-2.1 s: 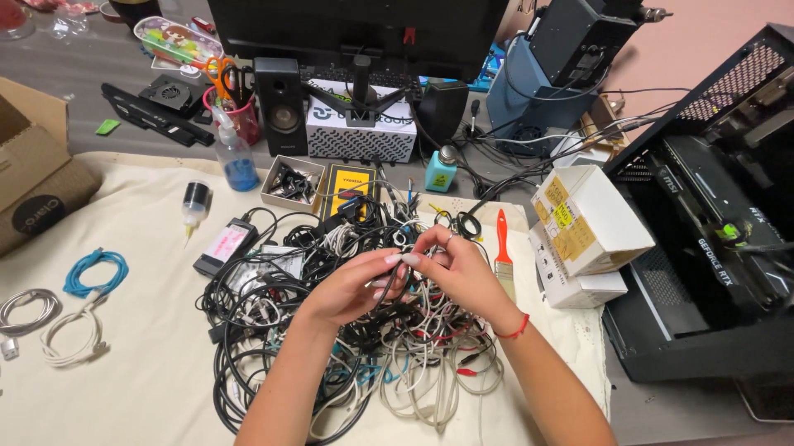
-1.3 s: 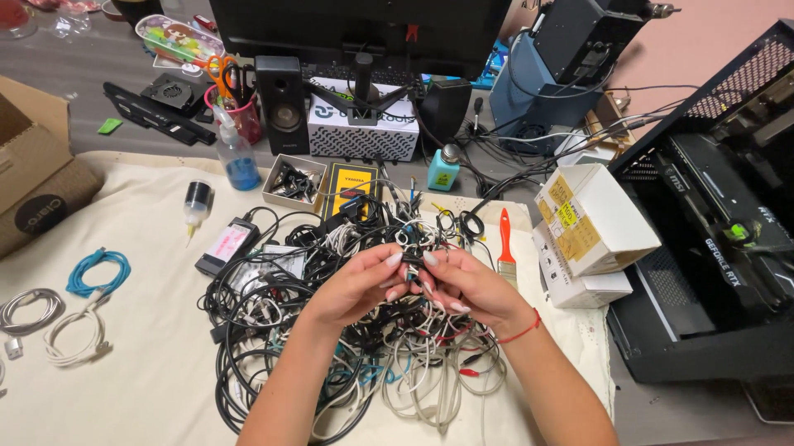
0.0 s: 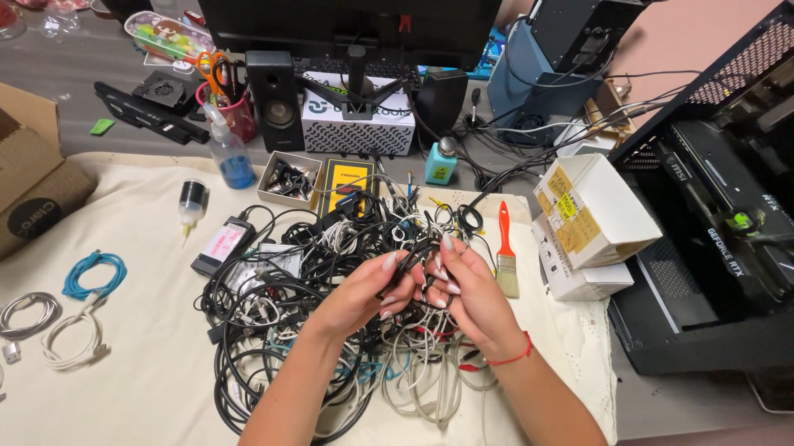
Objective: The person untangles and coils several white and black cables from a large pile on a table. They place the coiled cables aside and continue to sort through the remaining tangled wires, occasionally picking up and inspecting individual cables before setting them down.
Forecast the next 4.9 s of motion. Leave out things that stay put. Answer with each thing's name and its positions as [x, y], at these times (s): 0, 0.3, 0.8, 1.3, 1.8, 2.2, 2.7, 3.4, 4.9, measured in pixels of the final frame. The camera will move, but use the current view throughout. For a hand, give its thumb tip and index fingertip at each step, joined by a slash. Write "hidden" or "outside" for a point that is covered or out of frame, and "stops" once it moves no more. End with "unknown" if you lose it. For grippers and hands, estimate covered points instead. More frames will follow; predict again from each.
small coiled black cable: [414, 266] [420, 275] [391, 257] [372, 250] [388, 250] [414, 273] [391, 257] [391, 248] [410, 278]
left hand: [396, 259]/[420, 282] [403, 263]/[409, 288] [370, 250]/[367, 271] [370, 239]/[394, 252] [420, 275]/[407, 279] [409, 277]/[411, 303] [372, 273]/[392, 281] [406, 268]/[403, 245] [398, 279]/[386, 299]
right hand: [444, 239]/[438, 259] [459, 228]/[444, 243] [451, 225]/[475, 232] [402, 297]/[417, 295] [418, 322]/[426, 322] [434, 274]/[463, 261] [439, 235]/[433, 257] [404, 350]/[381, 343] [438, 272]/[435, 263]

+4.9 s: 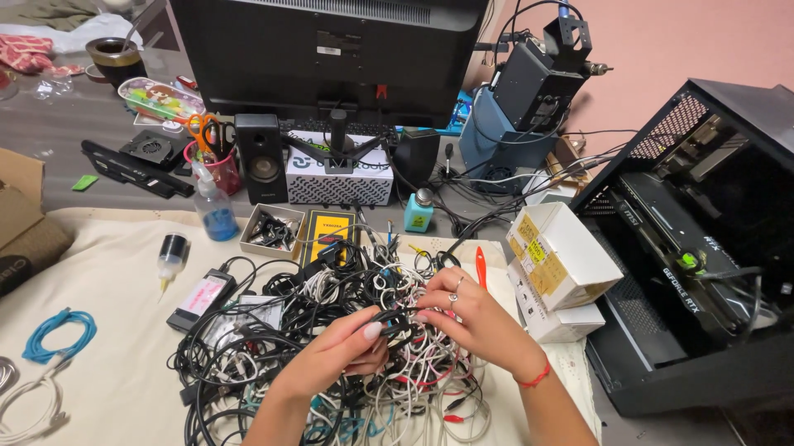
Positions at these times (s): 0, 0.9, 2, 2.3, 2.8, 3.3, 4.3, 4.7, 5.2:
small coiled black cable: [392, 326] [379, 335] [394, 314] [396, 308] [394, 308] [399, 316] [396, 305] stops
left hand: [380, 326]/[369, 347] [357, 307]/[361, 336] [385, 309]/[379, 328] [386, 304]/[379, 323] [380, 298]/[377, 317] [394, 319]/[402, 293] [371, 289]/[383, 297] [381, 292]/[384, 295] [382, 290]/[383, 301]
right hand: [419, 318]/[416, 310] [405, 296]/[398, 309] [391, 333]/[391, 323] [400, 331]/[397, 302] [423, 341]/[428, 326] [471, 327]/[469, 312] [395, 304]/[389, 295] [400, 309]/[397, 288] [408, 312]/[403, 297]

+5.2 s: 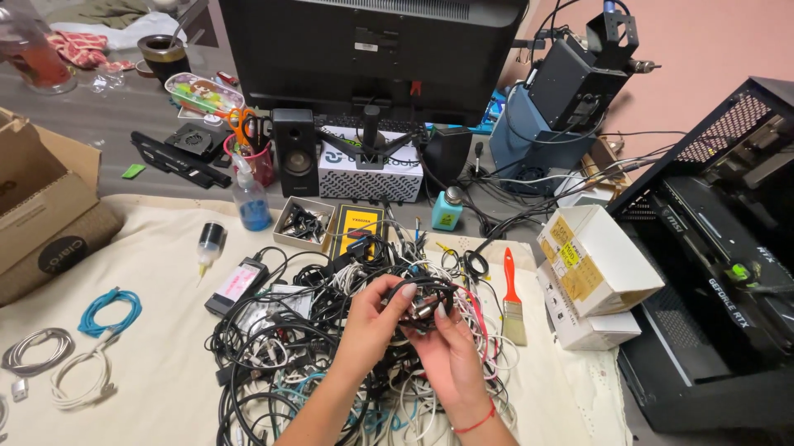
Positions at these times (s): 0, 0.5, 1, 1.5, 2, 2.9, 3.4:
small coiled black cable: [422, 304] [432, 316] [429, 326] [417, 330] [416, 333] [407, 308] [399, 310]
left hand: [411, 287]/[411, 298] [425, 303]/[423, 306] [435, 322]/[431, 305] [419, 311]/[413, 311] [421, 317]/[414, 315] [400, 318]/[402, 307] [391, 306]/[389, 305]
right hand: [436, 311]/[430, 295] [425, 317]/[422, 306] [426, 323]/[418, 322] [424, 347]/[415, 351] [437, 352]/[427, 322] [418, 318]/[416, 313] [422, 315]/[411, 314]

